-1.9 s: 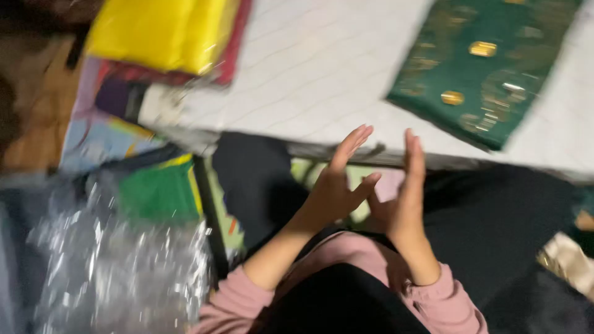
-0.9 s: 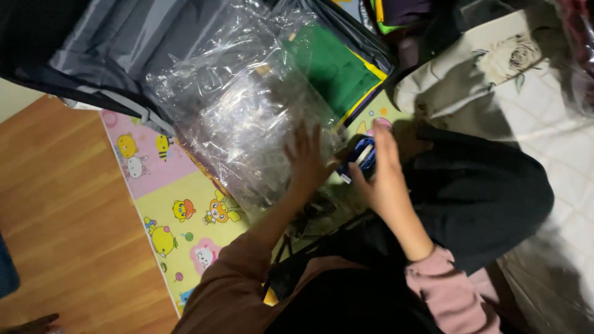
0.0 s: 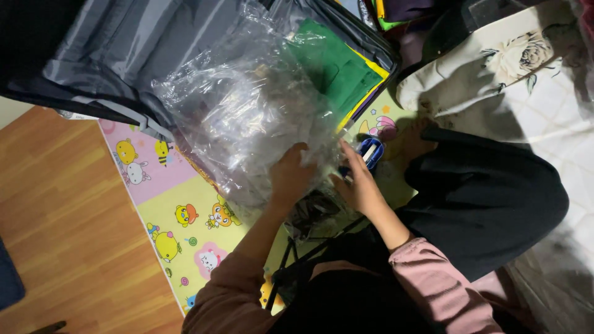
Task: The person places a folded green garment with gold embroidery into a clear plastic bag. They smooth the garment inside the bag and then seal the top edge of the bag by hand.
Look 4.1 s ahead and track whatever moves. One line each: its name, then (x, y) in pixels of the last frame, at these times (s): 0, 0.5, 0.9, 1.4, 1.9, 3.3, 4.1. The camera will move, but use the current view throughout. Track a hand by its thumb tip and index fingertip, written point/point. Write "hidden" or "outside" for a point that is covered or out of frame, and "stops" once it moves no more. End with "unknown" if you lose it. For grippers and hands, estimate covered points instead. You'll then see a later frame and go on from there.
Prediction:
clear plastic bag: (255, 111) (263, 117) (272, 117) (312, 111) (342, 110) outside outside
left hand: (314, 160)/(306, 148) (330, 159)/(334, 163) (350, 186)/(338, 159) (312, 181)/(303, 157) (298, 177)/(295, 152) outside outside
right hand: (330, 176)/(340, 137) (339, 179)/(348, 160) (352, 162)/(347, 158) (407, 152)/(393, 151) (434, 160)/(418, 157) outside outside

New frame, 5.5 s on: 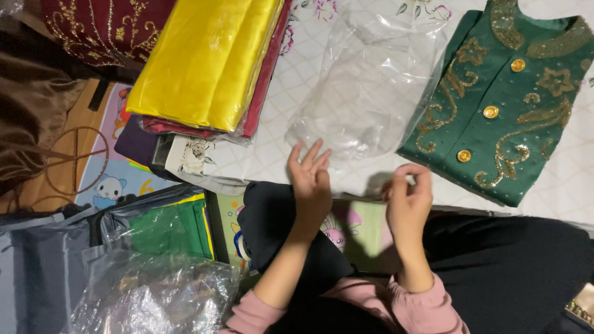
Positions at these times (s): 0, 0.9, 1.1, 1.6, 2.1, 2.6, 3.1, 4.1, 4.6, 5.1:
clear plastic bag: (367, 88) (369, 102) (358, 97) (360, 92) (348, 89) (345, 89) (361, 91) (359, 80) (350, 75) (354, 79)
left hand: (325, 171)/(301, 142) (356, 156)/(369, 156) (350, 164)/(367, 161) (365, 165)/(385, 143) (358, 154)/(366, 126) (365, 136)/(356, 106) (351, 135)/(339, 100) (347, 127)/(329, 99) (359, 140)/(358, 113) (298, 144)/(301, 155)
right hand: (397, 173)/(395, 172) (386, 147)/(384, 150) (393, 137)/(391, 137) (356, 168)/(377, 166) (383, 173)/(377, 178) (395, 187)/(377, 198) (374, 167)/(409, 142) (343, 124)/(355, 103) (356, 118)/(364, 94) (356, 132)/(346, 117)

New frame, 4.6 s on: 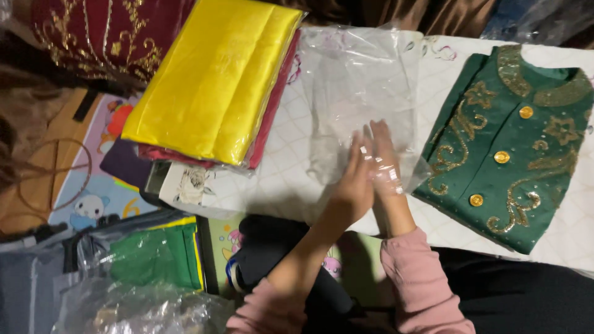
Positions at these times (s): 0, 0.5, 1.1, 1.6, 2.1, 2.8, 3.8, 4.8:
clear plastic bag: (362, 107) (372, 114) (374, 117) (376, 118) (376, 112) (379, 111) (391, 106) (365, 101)
left hand: (369, 174)/(370, 147) (307, 177)/(310, 189) (345, 136)/(351, 150) (348, 136)/(348, 142) (340, 138)/(346, 135) (336, 136)/(341, 135) (384, 161)/(379, 163) (335, 161)/(327, 147)
right hand: (364, 148)/(372, 123) (365, 164)/(355, 148) (366, 173)/(358, 176) (354, 183)/(370, 181) (379, 190)/(410, 170) (409, 179)/(409, 184) (398, 182)/(397, 199) (362, 157)/(356, 135)

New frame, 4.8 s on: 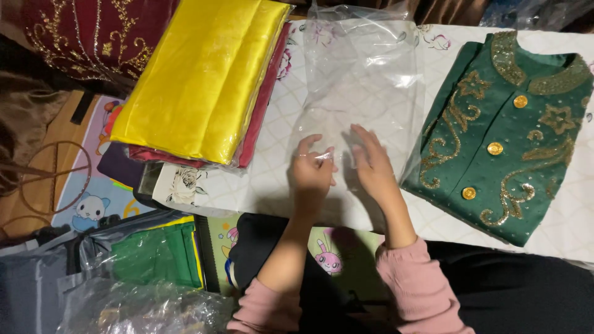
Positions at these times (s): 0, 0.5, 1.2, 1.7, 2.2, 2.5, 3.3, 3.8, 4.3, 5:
green garment with gold embroidery: (499, 141) (499, 141) (499, 141) (499, 141) (499, 141) (499, 141) (499, 141) (544, 119) outside outside
clear plastic bag: (360, 93) (358, 87) (377, 89) stops
left hand: (331, 153)/(323, 140) (295, 143)/(278, 130) (344, 170)/(370, 144) (409, 217)/(419, 201) (493, 221)/(514, 190) (481, 222)/(510, 196) (508, 203)/(546, 183) (550, 230)/(565, 200) (588, 207)/(557, 201) (525, 196)/(556, 177)
right hand: (357, 149)/(351, 127) (348, 149)/(356, 111) (360, 201)/(363, 169) (443, 211)/(445, 170) (520, 181)/(544, 155) (544, 182)/(559, 160) (546, 150)/(548, 165) (570, 146)/(556, 142) outside outside

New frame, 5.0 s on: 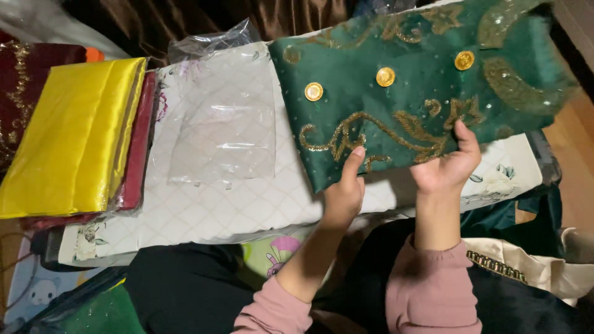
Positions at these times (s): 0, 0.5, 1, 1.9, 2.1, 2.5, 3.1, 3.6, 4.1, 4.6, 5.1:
green garment with gold embroidery: (408, 93) (408, 131) (379, 158) (371, 168) (374, 169) (383, 171) (372, 172) (375, 174) (378, 173) (380, 172) (368, 171)
clear plastic bag: (223, 111) (223, 111) (223, 111) (223, 111) (223, 111) (223, 111) (223, 111) (205, 129) (232, 108) (229, 118) (209, 130)
left hand: (354, 170)/(360, 149) (342, 196)/(348, 175) (332, 180)/(315, 175) (260, 199)/(269, 177) (269, 178)/(278, 161) (313, 180)/(295, 154) (307, 186)/(301, 146) (196, 187)/(196, 160) (264, 126)/(262, 120) (295, 156)/(295, 146) (283, 179)/(280, 153)
right hand: (460, 118)/(446, 104) (438, 166)/(428, 151) (412, 176)/(393, 171) (309, 143)/(309, 134) (316, 153)/(314, 140) (318, 157)/(314, 130) (317, 156)/(320, 140) (328, 156)/(327, 140) (320, 150)/(312, 140) (310, 135)/(327, 123) (309, 207)/(321, 192)

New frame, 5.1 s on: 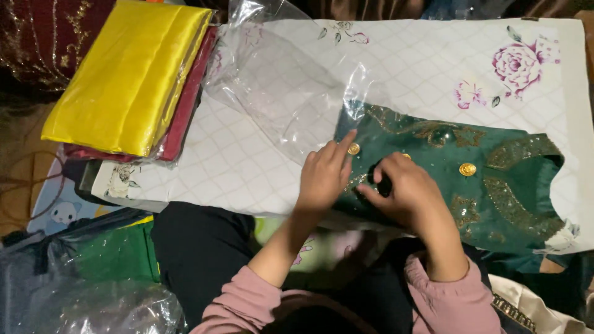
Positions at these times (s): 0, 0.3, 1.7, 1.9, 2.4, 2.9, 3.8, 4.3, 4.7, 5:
green garment with gold embroidery: (441, 174) (439, 172) (449, 170) (451, 168) (445, 167) (433, 162) stops
clear plastic bag: (290, 88) (288, 89) (293, 91) (292, 88) (288, 117) (287, 110) (297, 123) (287, 122) stops
left hand: (347, 158)/(354, 131) (335, 168)/(324, 162) (343, 174)/(344, 165) (343, 173)/(342, 158) (375, 174)/(378, 164) (356, 176)/(345, 142) (374, 158)/(382, 150) (280, 152)/(276, 159) (268, 151)/(278, 155) (356, 200)/(350, 192)
right hand: (365, 193)/(382, 182) (342, 199)/(350, 177) (377, 170)/(391, 154) (380, 164)/(393, 153) (368, 171)/(367, 157) (365, 203)/(368, 147) (389, 167)/(410, 131) (366, 182)/(369, 179) (373, 183)/(375, 182) (401, 158)/(408, 166)

